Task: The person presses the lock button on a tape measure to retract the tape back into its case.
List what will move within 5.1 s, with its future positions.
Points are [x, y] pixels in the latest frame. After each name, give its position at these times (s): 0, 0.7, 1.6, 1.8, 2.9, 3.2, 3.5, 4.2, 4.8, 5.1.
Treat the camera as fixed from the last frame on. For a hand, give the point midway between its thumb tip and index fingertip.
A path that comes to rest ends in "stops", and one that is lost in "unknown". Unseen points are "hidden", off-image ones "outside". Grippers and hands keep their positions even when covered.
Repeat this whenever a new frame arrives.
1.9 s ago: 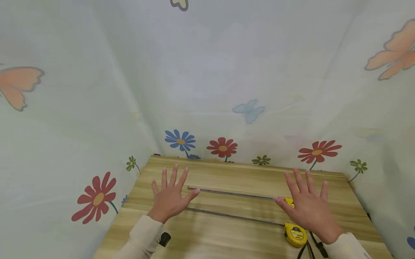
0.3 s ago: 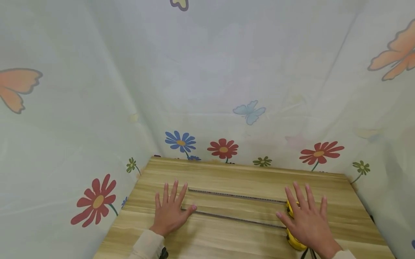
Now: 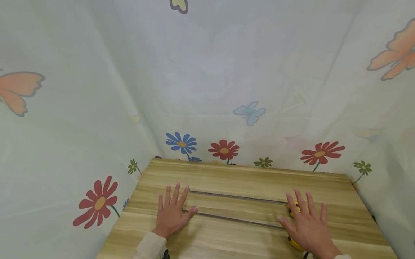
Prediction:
right hand: [276, 203] [279, 210] [275, 215] [275, 217] [274, 224] [274, 225] [275, 225] [277, 229] [279, 231] [279, 232]

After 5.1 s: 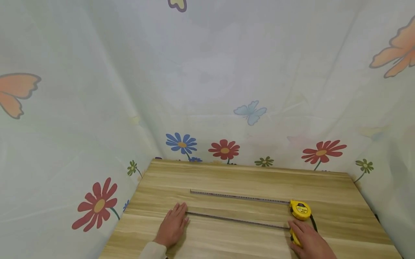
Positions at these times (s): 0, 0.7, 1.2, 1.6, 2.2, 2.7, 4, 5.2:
yellow tape measure: [296, 238] [297, 238] [299, 237] [304, 233] [310, 229] [317, 222] [324, 217] [325, 215]
right hand: [281, 232] [282, 233] [283, 233] [288, 230] [292, 225] [294, 218] [303, 224] [302, 210]

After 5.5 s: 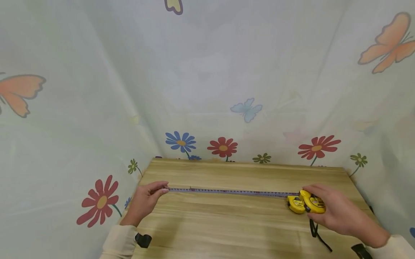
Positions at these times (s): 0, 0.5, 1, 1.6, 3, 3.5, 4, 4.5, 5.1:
yellow tape measure: [313, 202] [312, 202] [309, 202] [307, 202] [304, 202] [301, 201] [300, 201] [298, 201] [295, 200]
left hand: [165, 184] [166, 185] [166, 186] [168, 186] [171, 186] [171, 185] [172, 186] stops
right hand: [296, 201] [294, 202] [292, 201] [290, 201] [287, 201] [283, 199] [282, 200] [281, 199] [279, 199]

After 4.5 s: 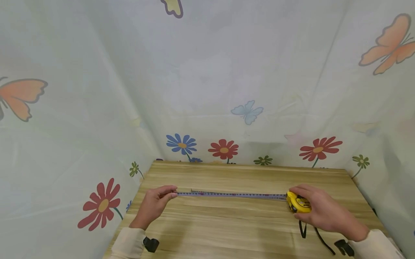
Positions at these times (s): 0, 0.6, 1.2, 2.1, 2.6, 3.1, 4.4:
yellow tape measure: [300, 203] [297, 202] [294, 203] [292, 202] stops
left hand: [175, 189] [176, 189] [177, 190] [180, 190] [180, 189] [183, 190] [187, 188]
right hand: [283, 202] [280, 202] [278, 202] [275, 202] stops

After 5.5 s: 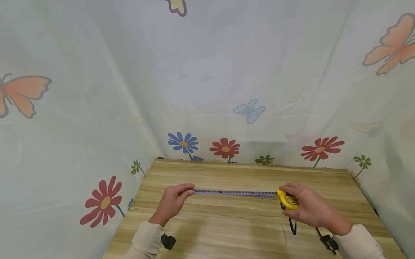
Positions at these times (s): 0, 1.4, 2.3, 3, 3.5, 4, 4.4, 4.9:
yellow tape measure: [289, 201] [287, 199] [284, 197] [283, 197] [283, 196] [282, 198] stops
left hand: [192, 187] [195, 186] [200, 185] [202, 185] [204, 185] [205, 185] [208, 185] [209, 186]
right hand: [273, 200] [271, 199] [269, 196] [268, 196] [267, 195] [267, 196] [266, 197] [264, 198]

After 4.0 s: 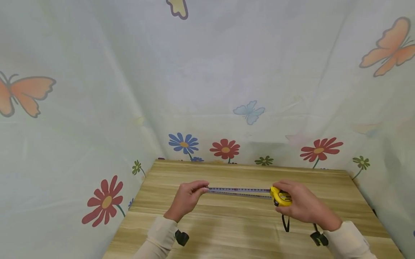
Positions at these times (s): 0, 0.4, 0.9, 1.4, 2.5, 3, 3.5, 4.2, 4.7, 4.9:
yellow tape measure: [281, 197] [281, 198] [279, 198] [276, 199] [275, 199] [275, 200] stops
left hand: [206, 185] [208, 185] [209, 186] [209, 187] [213, 188] [215, 188] [217, 189] [219, 188] stops
right hand: [267, 195] [265, 197] [263, 197] [261, 198] [260, 198] [260, 198] stops

